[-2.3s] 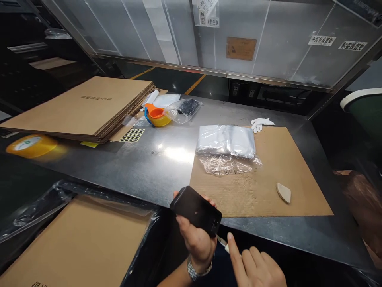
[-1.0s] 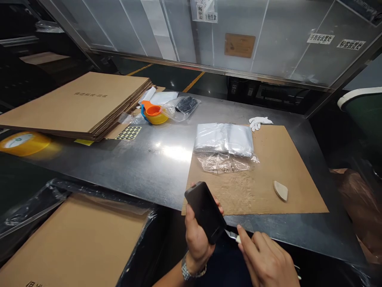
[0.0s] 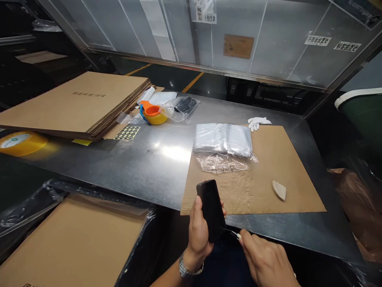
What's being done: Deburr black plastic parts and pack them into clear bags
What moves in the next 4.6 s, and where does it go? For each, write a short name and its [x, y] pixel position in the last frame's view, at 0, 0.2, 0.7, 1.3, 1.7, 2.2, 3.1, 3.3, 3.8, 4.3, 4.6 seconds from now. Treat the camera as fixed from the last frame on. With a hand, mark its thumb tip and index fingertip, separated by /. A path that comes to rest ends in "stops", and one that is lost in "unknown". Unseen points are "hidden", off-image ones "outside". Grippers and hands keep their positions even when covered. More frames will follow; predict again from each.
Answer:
black plastic housing: [211, 210] [212, 210] [225, 217] [238, 241] [239, 248] [229, 226] [235, 239] [232, 232] [232, 231] [235, 239] [236, 240]
cream utility knife: [239, 237] [238, 238] [248, 235] [251, 219] [258, 215] [253, 236] [270, 221] [264, 234] [243, 251] [255, 221] [263, 214]
left hand: [200, 195]/[217, 193] [199, 200]/[204, 185] [218, 197]/[235, 212] [233, 213]/[247, 228] [236, 218]/[251, 242] [223, 205]/[238, 219] [232, 213]/[251, 242] [228, 209]/[245, 229] [229, 209]/[241, 224] [234, 214]/[244, 225] [233, 214]/[244, 226]
right hand: [245, 242]/[240, 237] [238, 236]/[238, 255] [239, 243]/[241, 245] [240, 224]/[246, 222] [247, 215]/[249, 230] [240, 244]/[242, 233] [255, 211]/[252, 217] [250, 234]/[252, 241] [241, 259]/[245, 264] [249, 227]/[251, 231] [251, 213]/[252, 221]

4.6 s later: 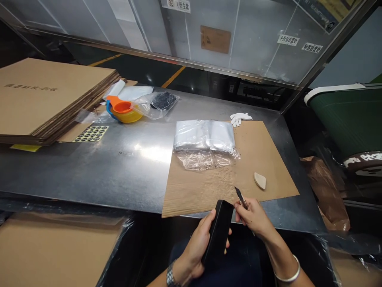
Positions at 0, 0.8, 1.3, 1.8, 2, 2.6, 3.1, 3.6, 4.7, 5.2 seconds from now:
black plastic housing: [218, 233] [220, 231] [214, 218] [215, 225] [217, 229] [218, 232] [219, 234] [220, 236] stops
cream utility knife: [244, 205] [241, 213] [253, 221] [242, 220] [232, 218] [228, 223] stops
left hand: [215, 208]/[227, 218] [215, 212]/[227, 222] [201, 198]/[214, 202] [211, 218]/[202, 197] [215, 225]/[206, 201] [216, 230]/[205, 205] [218, 233]/[208, 205] [219, 235]/[211, 207] [219, 237]/[215, 208] [219, 239]/[216, 208]
right hand: [233, 205]/[234, 213] [230, 201]/[232, 216] [237, 223]/[232, 211] [248, 232]/[233, 208] [233, 222]/[227, 218] [231, 225]/[227, 227] [231, 224]/[228, 229] [233, 226]/[228, 228] [231, 225]/[229, 234] [232, 225]/[228, 232]

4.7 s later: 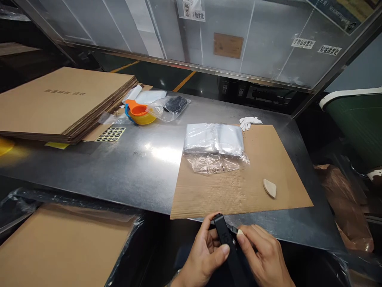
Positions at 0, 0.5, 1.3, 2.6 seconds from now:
cream utility knife: [239, 233] [239, 231] [245, 230] [247, 230]
left hand: [230, 247]/[224, 215] [228, 249]/[224, 215] [230, 244]/[227, 216] [228, 243]/[216, 217]
right hand: [241, 235]/[238, 244] [242, 235]/[237, 242] [230, 232]/[231, 233] [226, 232]/[224, 223]

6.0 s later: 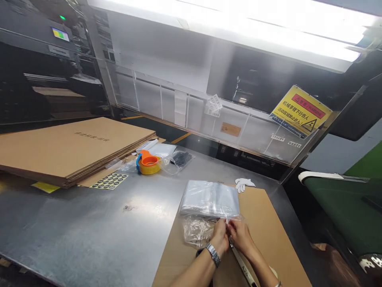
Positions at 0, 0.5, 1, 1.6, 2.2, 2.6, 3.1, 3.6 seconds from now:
black plastic housing: [199, 254] [199, 254] [199, 254] [199, 254] [204, 282] outside outside outside
small clear plastic bag: [229, 220] [243, 234] [268, 260] [226, 278] [170, 255] [175, 277] [180, 281] outside
left hand: [226, 212]/[230, 213] [226, 215]/[229, 215] [224, 228]/[226, 228] [217, 267]/[216, 276] [167, 260]/[172, 252] [176, 284]/[181, 277] outside outside
right hand: [227, 224]/[228, 230] [255, 245]/[253, 253] [271, 258]/[270, 257] [237, 273]/[238, 284] [211, 284]/[212, 285] outside outside outside

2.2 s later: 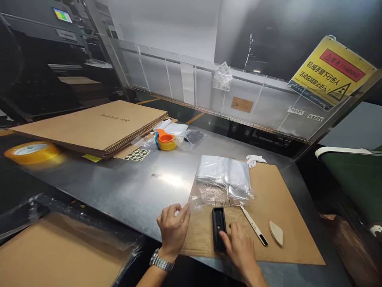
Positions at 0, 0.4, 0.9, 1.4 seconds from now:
black plastic housing: [219, 228] [209, 252] [207, 245] [198, 238]
small clear plastic bag: [191, 207] [196, 222] [200, 225] [196, 234]
left hand: [189, 210]/[192, 205] [197, 226]/[200, 223] [202, 243]/[209, 236] [199, 249]/[208, 241]
right hand: [225, 229]/[225, 230] [221, 256]/[218, 268] [216, 252]/[213, 251] [208, 242]/[205, 243]

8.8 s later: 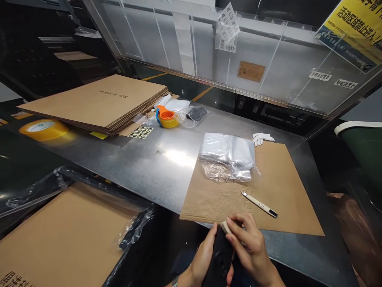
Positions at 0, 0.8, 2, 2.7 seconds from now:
black plastic housing: [220, 257] [219, 244] [214, 234] [216, 245]
cream utility knife: [260, 205] [260, 205] [260, 205] [250, 201]
beige wedge-shaped block: [226, 228] [218, 238] [272, 200] [275, 200]
left hand: [214, 222]/[233, 259] [219, 216]/[224, 210] [221, 221]/[217, 214] [209, 214]/[225, 215]
right hand: [231, 236]/[223, 222] [224, 248]/[217, 234] [268, 200]/[269, 194] [252, 203]/[250, 201]

